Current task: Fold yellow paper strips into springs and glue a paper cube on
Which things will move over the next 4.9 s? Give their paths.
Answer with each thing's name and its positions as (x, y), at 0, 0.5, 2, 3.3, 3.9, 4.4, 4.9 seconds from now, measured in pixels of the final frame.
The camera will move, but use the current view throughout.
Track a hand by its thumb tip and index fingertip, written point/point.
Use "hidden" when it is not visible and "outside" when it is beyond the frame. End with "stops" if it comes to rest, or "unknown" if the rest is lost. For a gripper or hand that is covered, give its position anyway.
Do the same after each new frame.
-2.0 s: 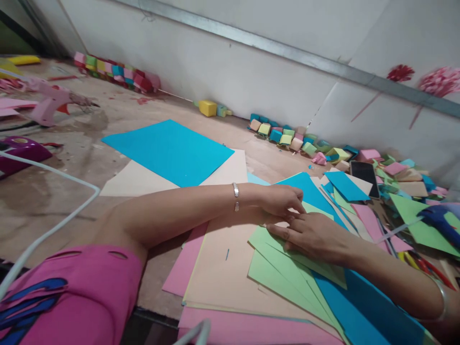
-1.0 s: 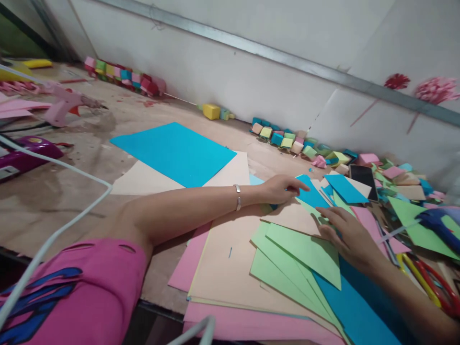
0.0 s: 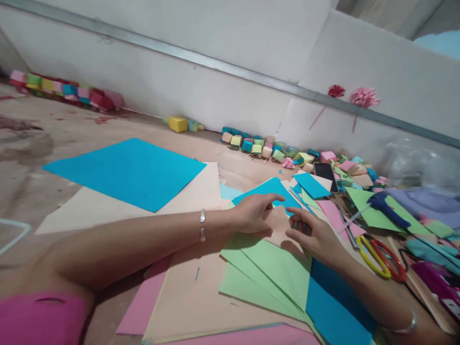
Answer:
small peach paper square: (279, 224) (294, 219) (304, 210) (283, 222) stops
left hand: (273, 235)/(284, 201) (276, 217)/(266, 220) (282, 209)/(277, 211) (258, 235)/(256, 241) (277, 251)/(264, 240) (278, 259)/(262, 244) (283, 268)/(273, 245)
right hand: (287, 229)/(286, 211) (305, 216)/(305, 217) (327, 203)/(326, 206) (292, 213)/(296, 220) stops

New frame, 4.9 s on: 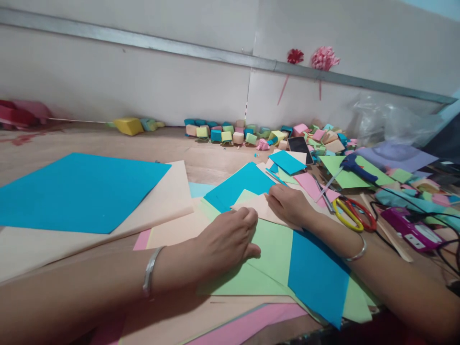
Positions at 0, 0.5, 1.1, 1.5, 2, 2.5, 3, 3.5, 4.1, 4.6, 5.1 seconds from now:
small peach paper square: (260, 207) (263, 208) (266, 209) (260, 204) (259, 202) (256, 202) (258, 202) (257, 202) (270, 202) (244, 197) (245, 194)
left hand: (263, 254)/(252, 233) (261, 245)/(259, 224) (271, 252)/(259, 232) (272, 237)/(269, 231) (281, 240)/(279, 231) (292, 239)/(297, 234) (288, 251)/(285, 232) (299, 255)/(306, 233) (244, 207)/(244, 212) (224, 213)/(221, 219) (225, 210)/(220, 217)
right hand: (269, 196)/(273, 202) (269, 196)/(273, 203) (269, 195)/(274, 202) (269, 196)/(274, 201) (269, 196)/(272, 201) (270, 195)/(274, 201) (269, 195)/(273, 200) (270, 195)/(274, 200) (285, 188)/(281, 188) (271, 203)/(276, 214) (278, 204)/(275, 202)

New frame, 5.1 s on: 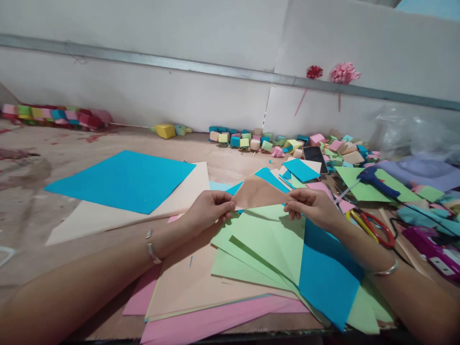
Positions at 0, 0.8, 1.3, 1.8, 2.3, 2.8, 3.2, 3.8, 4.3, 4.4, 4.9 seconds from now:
small peach paper square: (258, 194) (260, 194) (257, 199) (256, 203) (265, 202) (268, 207) (269, 207) (262, 206) (253, 205) (252, 205) (256, 205)
left hand: (239, 206)/(235, 211) (238, 205)/(238, 209) (239, 206)/(236, 210) (236, 212)/(241, 216) (255, 212)/(257, 216) (261, 212)/(260, 207) (261, 211)/(259, 209) (259, 217)/(255, 205) (230, 219)/(221, 208) (225, 220)/(220, 208) (247, 191)/(245, 184)
right hand: (288, 205)/(285, 204) (285, 200)/(288, 208) (281, 205)/(291, 216) (279, 209)/(286, 213) (278, 210)/(278, 218) (279, 221)/(276, 221) (292, 214)/(286, 214) (276, 221)/(276, 224) (277, 221)/(275, 221) stops

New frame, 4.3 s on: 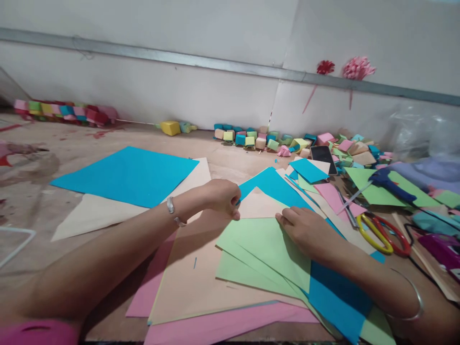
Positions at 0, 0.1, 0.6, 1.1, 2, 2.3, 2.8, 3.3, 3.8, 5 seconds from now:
small peach paper square: (259, 205) (258, 205) (262, 205) (262, 197) (277, 196) (275, 203) (282, 212) (286, 196) (287, 195) (277, 204)
left hand: (235, 219)/(226, 208) (229, 220)/(224, 208) (253, 191)/(250, 183) (250, 194)/(252, 191) (266, 200)/(263, 199) (268, 200)/(261, 195) (265, 198)/(259, 201) (259, 200)/(264, 207) (253, 194)/(256, 193) (254, 201)/(262, 195)
right hand: (283, 223)/(281, 222) (283, 222)/(281, 222) (286, 224)/(282, 224) (287, 211)/(281, 206) (294, 202)/(294, 207) (290, 207)/(289, 211) (291, 203)/(291, 216) (308, 187)/(309, 200) (295, 202)/(296, 181) (302, 208)/(291, 205)

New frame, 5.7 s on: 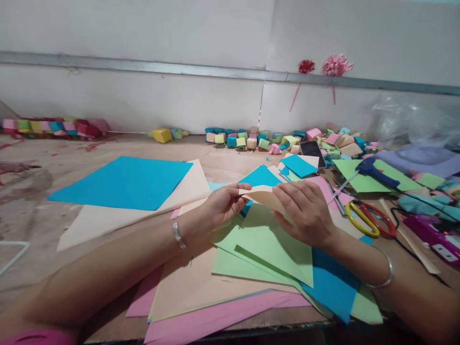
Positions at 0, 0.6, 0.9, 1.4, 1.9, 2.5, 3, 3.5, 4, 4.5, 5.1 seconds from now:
small peach paper square: (264, 196) (271, 200) (272, 205) (270, 200) (270, 197) (272, 198) (271, 214) (272, 215) (273, 215) (281, 215) (289, 216)
left hand: (247, 196)/(248, 187) (259, 197)/(252, 199) (258, 195)/(251, 202) (253, 195)/(255, 200) (256, 203)/(255, 201) (254, 192)/(258, 192) (254, 205)/(255, 204) (253, 207)/(256, 208) (256, 206)/(258, 208) (268, 213)/(269, 220) (283, 220)/(290, 217)
right hand: (278, 208)/(270, 192) (284, 199)/(282, 199) (282, 199)/(281, 203) (289, 199)/(284, 201) (290, 202)/(284, 203) (293, 193)/(292, 196) (285, 203)/(289, 209) (289, 203)/(289, 210) (292, 205)/(291, 208) (294, 207)/(296, 211) (299, 209)/(297, 214)

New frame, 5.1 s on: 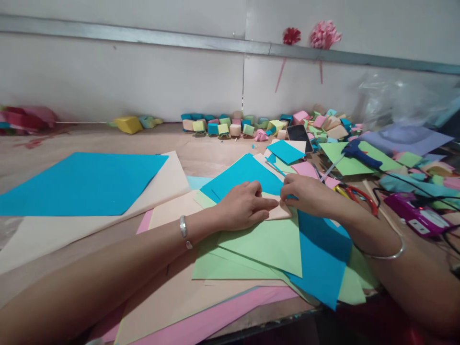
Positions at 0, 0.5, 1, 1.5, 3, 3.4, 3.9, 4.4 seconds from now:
small peach paper square: (276, 208) (270, 200) (279, 207) (275, 207) (272, 173) (261, 183) (267, 174) (269, 178)
left hand: (270, 213)/(277, 209) (272, 214)/(273, 212) (271, 213)/(279, 207) (276, 217)/(278, 206) (263, 195)/(266, 181) (255, 188)/(249, 198) (259, 194)/(254, 191) (247, 184)/(247, 189)
right hand: (286, 199)/(284, 204) (278, 220)/(276, 228) (304, 217)/(317, 222) (288, 219)/(284, 230) (288, 169)/(287, 181) (269, 183)/(274, 188) (275, 177)/(279, 184) (290, 164)/(291, 163)

